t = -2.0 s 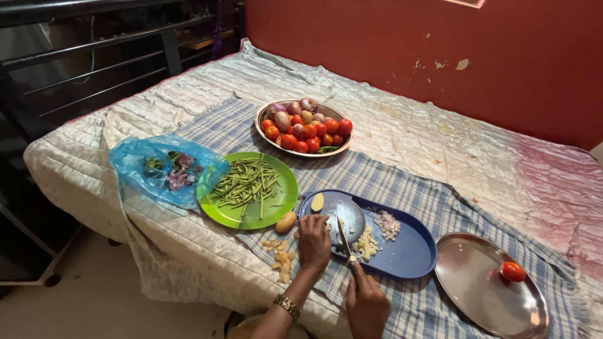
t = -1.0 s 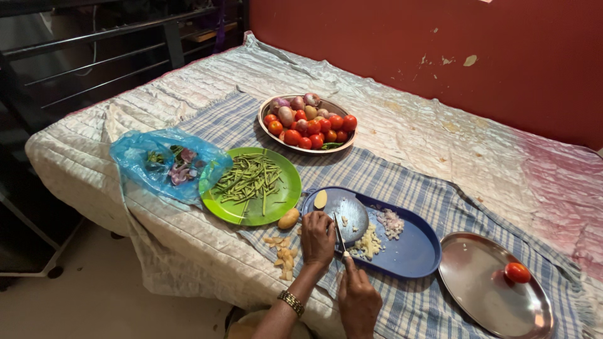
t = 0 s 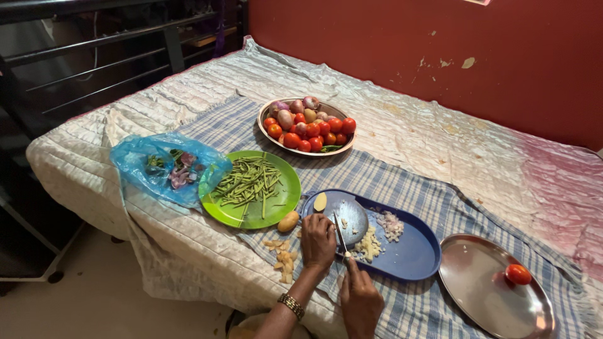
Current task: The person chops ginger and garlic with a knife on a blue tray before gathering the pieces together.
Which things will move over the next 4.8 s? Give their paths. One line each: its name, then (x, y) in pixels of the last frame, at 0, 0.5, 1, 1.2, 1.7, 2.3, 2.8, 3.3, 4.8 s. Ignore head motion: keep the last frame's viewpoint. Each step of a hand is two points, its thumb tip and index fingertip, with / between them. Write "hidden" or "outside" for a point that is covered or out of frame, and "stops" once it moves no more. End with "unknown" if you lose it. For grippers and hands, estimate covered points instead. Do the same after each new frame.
kitchen knife: (344, 247) (342, 249) (354, 249) (360, 246) (365, 243) (351, 245) (340, 247) (336, 244) (344, 251)
left hand: (333, 226)/(330, 225) (333, 228)/(329, 226) (333, 223)/(331, 223) (338, 228)/(332, 225) (344, 222)/(344, 218) (323, 224)/(325, 218) (331, 226)/(329, 224) (329, 226)/(326, 224) (320, 223)/(322, 211)
right hand: (344, 275)/(352, 259) (341, 275)/(348, 259) (357, 280)/(364, 261) (361, 274)/(368, 258) (365, 272)/(372, 256) (352, 271)/(358, 253) (341, 274)/(347, 258) (334, 271)/(342, 255) (351, 277)/(353, 259)

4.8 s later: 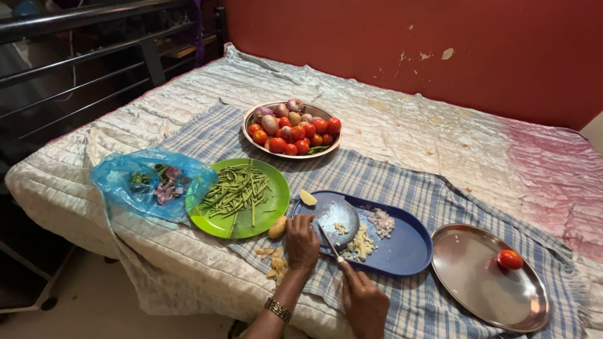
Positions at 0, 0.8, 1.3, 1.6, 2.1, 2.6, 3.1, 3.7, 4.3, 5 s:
kitchen knife: (335, 253) (353, 251) (338, 249) (335, 248) (336, 256) (368, 254) (362, 253) (357, 258) stops
small pale garlic pieces: (318, 227) (329, 228) (327, 227) (326, 228) (327, 227) (340, 228) stops
left hand: (309, 227)/(311, 215) (329, 231)/(328, 231) (326, 232)/(324, 231) (325, 233)/(323, 231) (325, 233)/(322, 232) (334, 235)/(338, 220) (332, 233)/(326, 220) (330, 232)/(331, 232) (336, 240)/(332, 235) (331, 235)/(328, 232)
right hand: (344, 279)/(345, 261) (359, 278)/(363, 264) (343, 276)/(347, 260) (336, 274)/(342, 256) (340, 285)/(343, 267) (372, 280)/(377, 265) (366, 280)/(372, 264) (365, 287)/(367, 269) stops

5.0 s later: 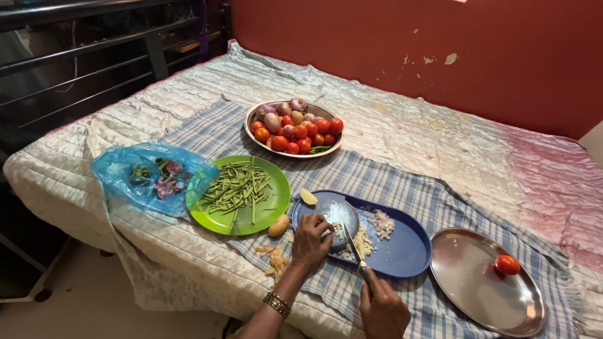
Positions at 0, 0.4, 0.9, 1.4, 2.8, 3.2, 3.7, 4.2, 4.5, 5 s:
kitchen knife: (358, 256) (354, 256) (353, 256) (353, 256) (347, 253) (344, 248) (342, 248) (341, 246) (345, 249) (338, 251)
left hand: (332, 235)/(330, 232) (332, 235)/(330, 233) (333, 237)/(333, 234) (336, 236)/(335, 236) (331, 236)/(332, 232) (338, 234)/(333, 230) (335, 235)/(331, 232) (334, 234)/(328, 232) (327, 229)/(328, 225) (313, 222)/(314, 220)
right hand: (364, 285)/(368, 267) (361, 283)/(363, 267) (360, 285)/(363, 268) (359, 285)/(362, 269) (352, 280)/(356, 264) (346, 276)/(351, 259) (340, 274)/(347, 259) (341, 272)/(347, 256) (348, 276)/(353, 257) (341, 275)/(348, 262)

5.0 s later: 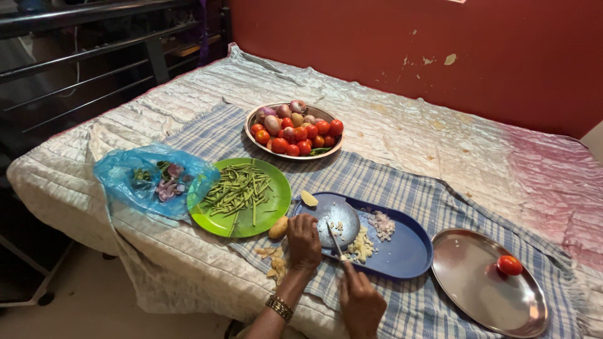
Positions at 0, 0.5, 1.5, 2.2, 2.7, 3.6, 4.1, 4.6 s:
kitchen knife: (339, 252) (334, 253) (354, 252) (345, 246) (361, 247) (394, 249) (393, 250) (388, 248)
small pale garlic pieces: (337, 228) (352, 229) (357, 230) (362, 234) hidden hidden hidden hidden
left hand: (314, 223)/(315, 222) (315, 221)/(314, 218) (315, 221)/(315, 219) (340, 234)/(333, 236) (332, 228)/(330, 233) (371, 253)/(359, 252) (368, 257)/(356, 247) (348, 232)/(346, 228)
right hand: (343, 277)/(349, 263) (339, 278)/(343, 264) (358, 278)/(364, 264) (351, 274)/(360, 261) (364, 275)/(370, 264) (393, 272)/(403, 261) (391, 274)/(401, 262) (388, 272)/(398, 260)

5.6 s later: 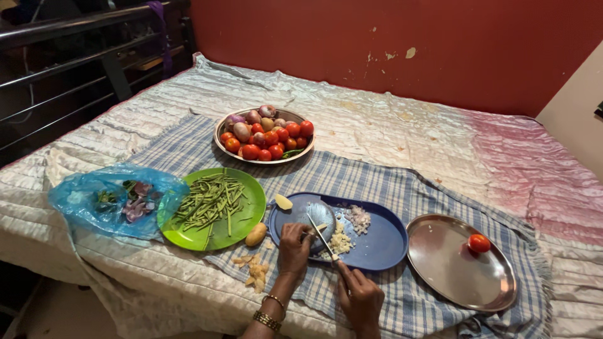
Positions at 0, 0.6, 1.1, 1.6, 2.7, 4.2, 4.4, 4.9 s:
kitchen knife: (330, 250) (336, 252) (343, 253) (341, 251) (333, 248) (327, 252) stops
thin pale ginger slice: (318, 228) (313, 230) (314, 231) (314, 230) (313, 229) (314, 242) stops
left hand: (313, 236)/(310, 231) (313, 234)/(306, 234) (313, 235)/(306, 235) (310, 231)/(305, 229) (310, 230)/(303, 231) (316, 249)/(310, 242) stops
right hand: (339, 277)/(341, 261) (346, 279)/(348, 264) (351, 279)/(354, 264) (347, 277)/(351, 262) (337, 273)/(341, 260) (331, 274)/(337, 260) (329, 276)/(336, 263) (327, 275)/(331, 259)

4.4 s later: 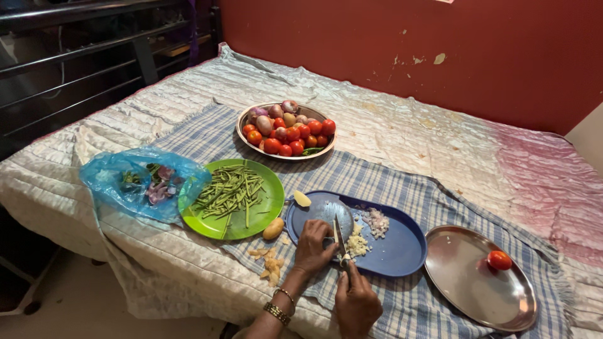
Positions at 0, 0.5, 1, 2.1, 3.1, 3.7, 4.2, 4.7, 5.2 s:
right hand: (345, 276)/(352, 264) (343, 275)/(349, 260) (344, 272)/(349, 256) (339, 273)/(345, 257) (337, 277)/(345, 259) (335, 274)/(341, 257) (335, 277)/(341, 258) (335, 278)/(338, 253) (336, 279)/(338, 253)

